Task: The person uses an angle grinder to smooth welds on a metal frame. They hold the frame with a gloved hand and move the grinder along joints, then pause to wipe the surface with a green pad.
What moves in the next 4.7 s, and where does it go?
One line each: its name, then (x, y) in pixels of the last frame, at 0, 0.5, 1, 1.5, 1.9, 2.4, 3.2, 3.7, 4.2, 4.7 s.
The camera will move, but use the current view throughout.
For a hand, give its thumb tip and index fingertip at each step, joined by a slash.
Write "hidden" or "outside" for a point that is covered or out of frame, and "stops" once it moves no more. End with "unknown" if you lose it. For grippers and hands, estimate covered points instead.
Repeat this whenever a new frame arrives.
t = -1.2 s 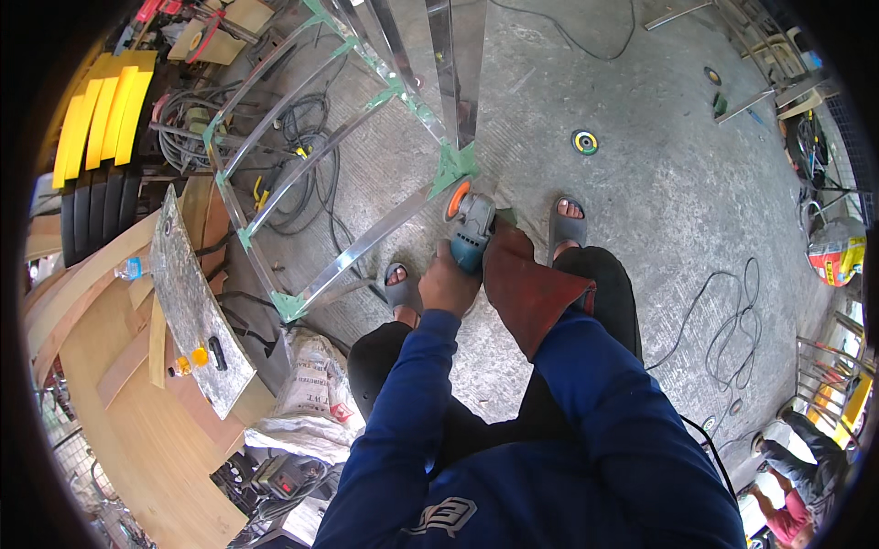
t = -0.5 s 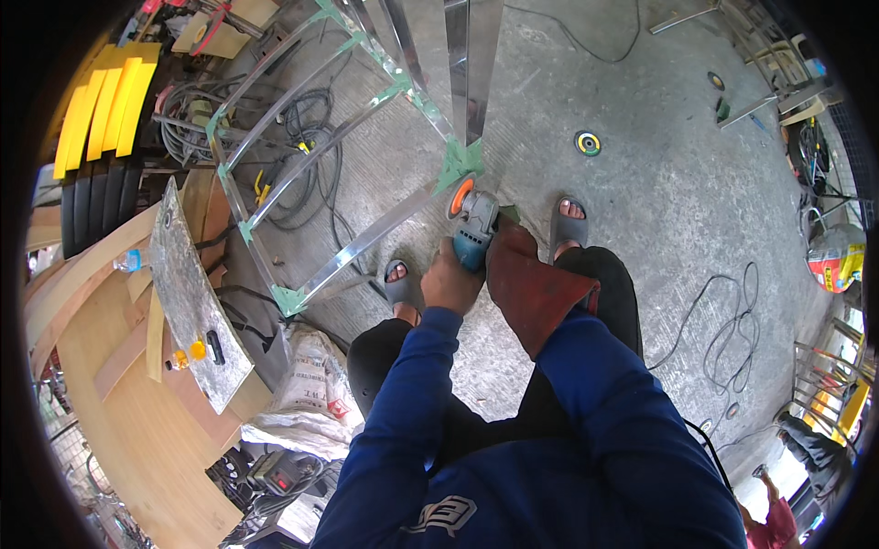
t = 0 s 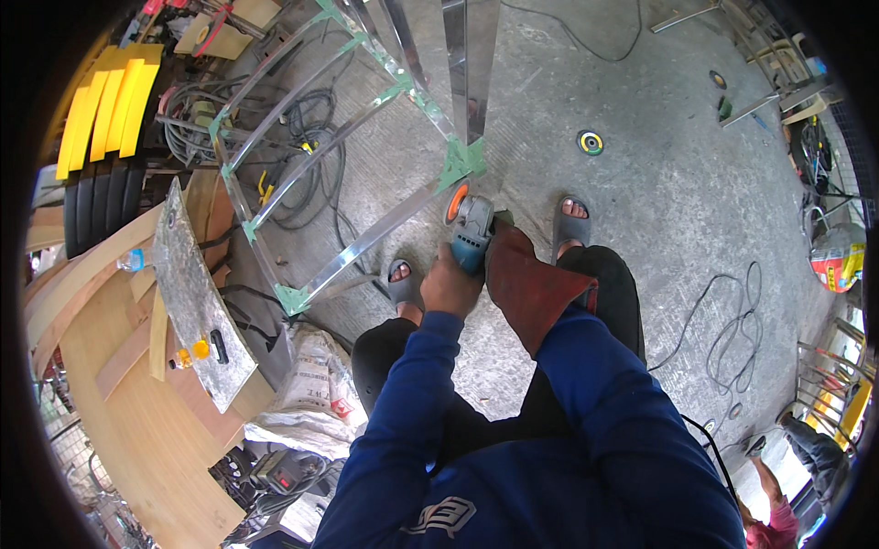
teal and grey angle grinder: (468, 251) (471, 246) (462, 258) (432, 260) (424, 254) (420, 264) (466, 271) (455, 279) stops
green polishing pad: (504, 218) (510, 214) (494, 222) (482, 245) (443, 315) (448, 286) (499, 196) (488, 197) (489, 195) (480, 208)
left hand: (480, 265)/(451, 252) (484, 262)/(454, 251) (481, 277)/(454, 263) (417, 238)/(426, 237) (407, 235)/(416, 233) (417, 239)/(426, 242) (467, 249)/(469, 254) (457, 259)/(463, 266) stops
right hand: (487, 206)/(477, 223) (494, 219)/(492, 231) (483, 228)/(488, 235) (483, 269)/(495, 259) (446, 338)/(460, 313) (456, 317)/(464, 288) (490, 214)/(509, 206) (478, 217)/(492, 216) (475, 217)/(490, 211) (467, 226)/(481, 213)

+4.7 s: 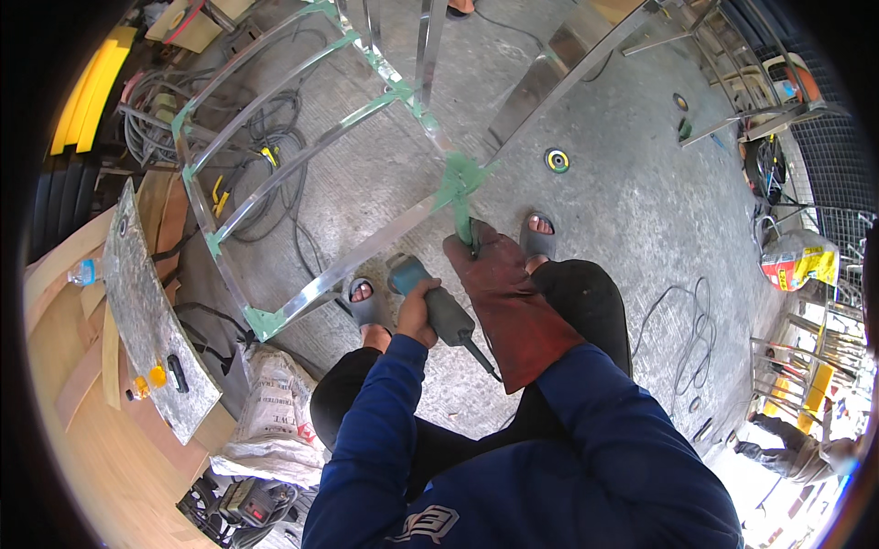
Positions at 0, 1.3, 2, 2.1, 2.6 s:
teal and grey angle grinder: (431, 299) (433, 301) (433, 300) (434, 300) (456, 296)
green polishing pad: (464, 225) (455, 226) (482, 204) (481, 203) (552, 175)
left hand: (435, 280)/(438, 286) (437, 282)/(440, 287) (440, 282)/(442, 288) (439, 282)/(441, 287) (465, 281)/(466, 286)
right hand: (453, 244)/(463, 231) (451, 246)/(461, 235) (467, 218)/(472, 226) (467, 217)/(473, 223) (556, 189)/(532, 182)

